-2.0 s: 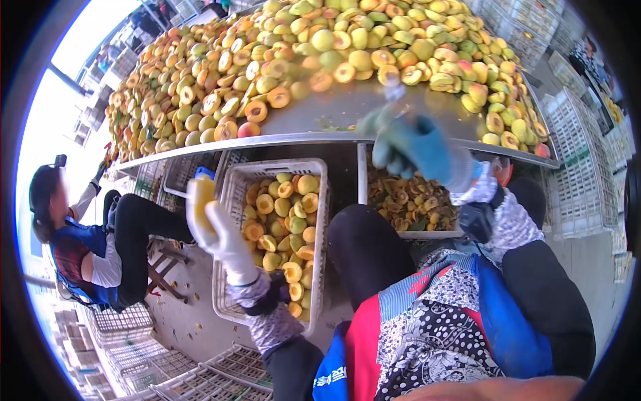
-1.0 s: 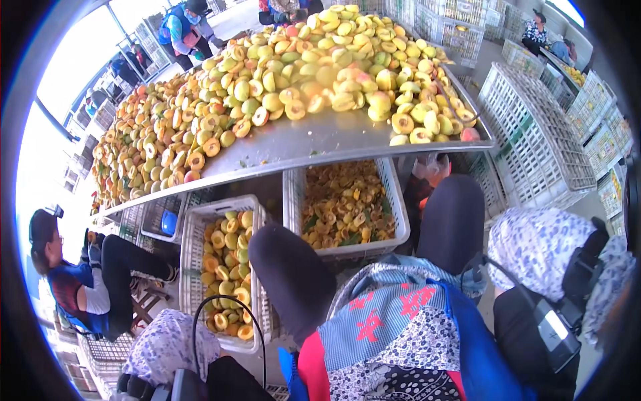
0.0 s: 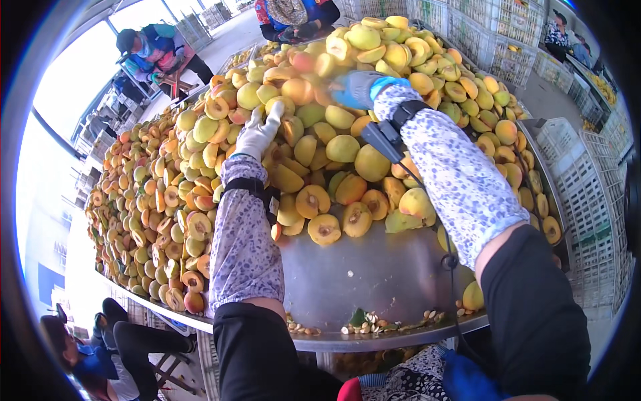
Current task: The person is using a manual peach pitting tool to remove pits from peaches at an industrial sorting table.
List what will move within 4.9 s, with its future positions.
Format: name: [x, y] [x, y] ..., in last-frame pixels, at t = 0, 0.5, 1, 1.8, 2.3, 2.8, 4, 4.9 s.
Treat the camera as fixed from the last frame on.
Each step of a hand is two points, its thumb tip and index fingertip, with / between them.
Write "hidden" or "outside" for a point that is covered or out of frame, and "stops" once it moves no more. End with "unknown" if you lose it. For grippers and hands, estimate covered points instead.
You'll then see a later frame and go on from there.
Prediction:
peach pitting tool: hidden [347, 130] [347, 130] outside [402, 383] [380, 372] [364, 367] [359, 368]
heap of peach halves: [320, 150] [319, 175] [305, 233] [354, 219] stops
yellow peach half: hidden hidden hidden [220, 301] [334, 382] [358, 377] [353, 368] [352, 378]
left hand: [282, 106]/[260, 108] [289, 160]/[279, 156] [236, 259]/[222, 231] [234, 296]/[227, 283] [313, 394]/[305, 348] [327, 376]/[346, 350] [326, 357]/[353, 336] [326, 369]/[355, 345]
right hand: [331, 93]/[338, 88] [333, 131]/[354, 135] [327, 148]/[339, 130] outside [402, 391]/[418, 381] [375, 387]/[382, 369] [356, 382]/[357, 365] [350, 384]/[351, 371]

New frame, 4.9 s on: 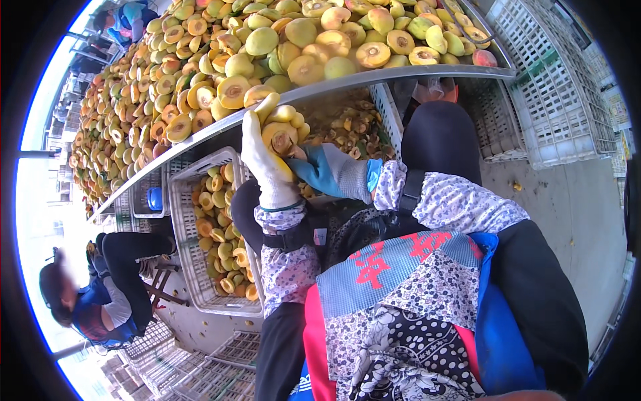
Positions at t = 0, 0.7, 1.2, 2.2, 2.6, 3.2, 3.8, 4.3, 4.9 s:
peach pitting tool: [296, 152] [306, 169] [305, 139] [290, 133] [293, 145] [278, 147] [319, 140] [301, 143] [293, 130]
yellow peach half: [279, 139] [227, 155] hidden hidden hidden hidden hidden hidden hidden
yellow peach half: hidden [260, 98] [232, 88] [267, 126] [273, 132] [277, 138] [155, 174] hidden hidden
yellow peach half: hidden hidden hidden [222, 107] [222, 107] [222, 107] [222, 107] [203, 97] [271, 122]
left hand: [247, 115]/[276, 99] [194, 146]/[208, 124] [248, 85]/[226, 84] [232, 122]/[253, 95] [236, 119]/[266, 104] [246, 114]/[281, 111] [163, 154]/[165, 151] [213, 87]/[203, 87] [232, 111]/[264, 89]
right hand: [286, 165]/[293, 165] [313, 166]/[326, 159] [307, 149]/[315, 137] [287, 144]/[295, 135] [286, 156]/[293, 149] [286, 159]/[307, 191] [318, 149]/[330, 138] [302, 153]/[313, 142] [287, 141]/[295, 136]

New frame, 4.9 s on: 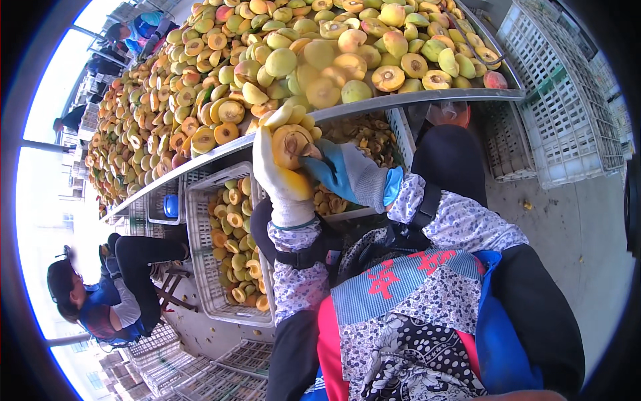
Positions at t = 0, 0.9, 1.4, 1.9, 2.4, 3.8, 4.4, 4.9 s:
peach pitting tool: [311, 151] [312, 165] [316, 170] [309, 172] [336, 157] [315, 145] [310, 150] [310, 164]
yellow peach half: [290, 145] [296, 153] [309, 159] [308, 160] [181, 184] hidden hidden hidden
yellow peach half: hidden hidden hidden [272, 120] [272, 120] [294, 135] [295, 139] [294, 153]
left hand: [253, 132]/[283, 111] [266, 131]/[295, 124] [288, 125]/[320, 137] [283, 129]/[317, 136] [192, 165]/[183, 169] [261, 123]/[290, 103] [267, 131]/[289, 111] [256, 130]/[285, 112]
right hand: [304, 163]/[312, 157] [302, 172]/[320, 195] [309, 177]/[328, 200] [312, 180]/[331, 204] [334, 164]/[347, 161] [310, 156]/[314, 152] [300, 161]/[309, 177] [301, 175]/[310, 180]

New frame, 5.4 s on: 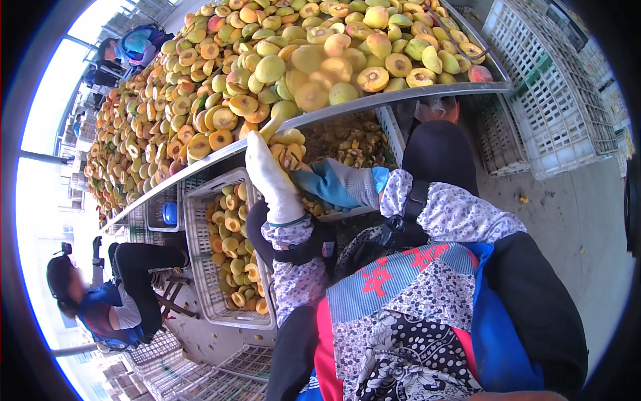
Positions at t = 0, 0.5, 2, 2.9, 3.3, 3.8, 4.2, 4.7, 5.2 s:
peach pitting tool: [301, 167] [302, 171] [292, 172] [309, 157] [304, 143] [307, 154] [306, 165] [299, 169] [300, 171]
yellow peach half: hidden [197, 149] [197, 149] [196, 136] [284, 135] [288, 145] [289, 152] [298, 154] [299, 155]
left hand: [253, 134]/[279, 120] [256, 129]/[284, 120] [254, 132]/[288, 120] [203, 136]/[187, 126] [251, 123]/[283, 110] [254, 134]/[279, 113] [250, 137]/[279, 117] [268, 128]/[298, 121] [263, 133]/[293, 121]
right hand: [290, 176]/[303, 191] [292, 177]/[313, 204] [300, 182]/[323, 208] [309, 166]/[317, 157] [299, 155]/[306, 147] [300, 163]/[306, 164] [297, 172]/[308, 181] [300, 173]/[319, 206] [297, 176]/[321, 200]

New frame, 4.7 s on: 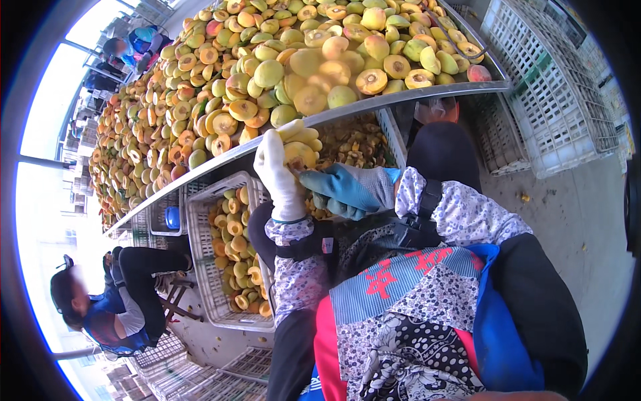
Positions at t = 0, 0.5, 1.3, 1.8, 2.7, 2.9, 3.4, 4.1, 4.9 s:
peach pitting tool: [299, 173] [301, 176] [327, 148] [312, 158] [303, 158] [304, 168] [290, 167] [298, 169] [332, 175]
yellow peach half: [297, 158] [299, 160] [174, 205] hidden hidden hidden hidden hidden hidden
yellow peach half: hidden [222, 146] [222, 146] [230, 134] [282, 152] [286, 157] [290, 161] [297, 157] [261, 158]
left hand: [268, 133]/[298, 125] [263, 138]/[293, 126] [177, 186]/[180, 179] [237, 133]/[219, 131] [253, 134]/[276, 116] [261, 134]/[282, 120] [262, 137]/[285, 117] [275, 130]/[286, 110] [236, 141]/[245, 123]
right hand: [301, 177]/[320, 209] [298, 181]/[322, 203] [323, 157]/[335, 153] [311, 170]/[321, 159] [298, 169]/[308, 161] [296, 178]/[304, 172] [295, 176]/[312, 206] [302, 177]/[328, 204] [328, 186]/[345, 190]

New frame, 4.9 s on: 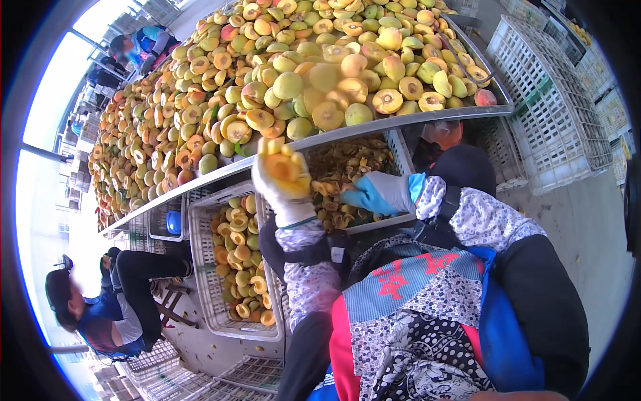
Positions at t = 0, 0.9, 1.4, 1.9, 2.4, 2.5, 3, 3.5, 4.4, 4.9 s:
peach pitting tool: [346, 188] [319, 135] [317, 144] [309, 157] [311, 161] [312, 162] [317, 166] [320, 165] [323, 176] [340, 162]
yellow peach half: [272, 127] [265, 118] [291, 140] [294, 147] [296, 151] [298, 152] [307, 157] [311, 153] [314, 161] hidden
left hand: [255, 149]/[264, 133] [266, 112]/[254, 103] [261, 131]/[283, 113] [259, 135]/[283, 122] [269, 127]/[296, 127] [273, 127]/[297, 129] [286, 127]/[310, 132] [285, 130]/[309, 127] [284, 130]/[308, 139] [221, 144]/[218, 156]
right hand: [343, 199]/[357, 203] [315, 149]/[324, 144] [314, 153]/[324, 150] [305, 164]/[309, 160] [301, 167]/[322, 194] [303, 167]/[327, 197] [309, 168]/[332, 200] [316, 168]/[332, 200] [322, 187]/[344, 204] [338, 167]/[352, 166]

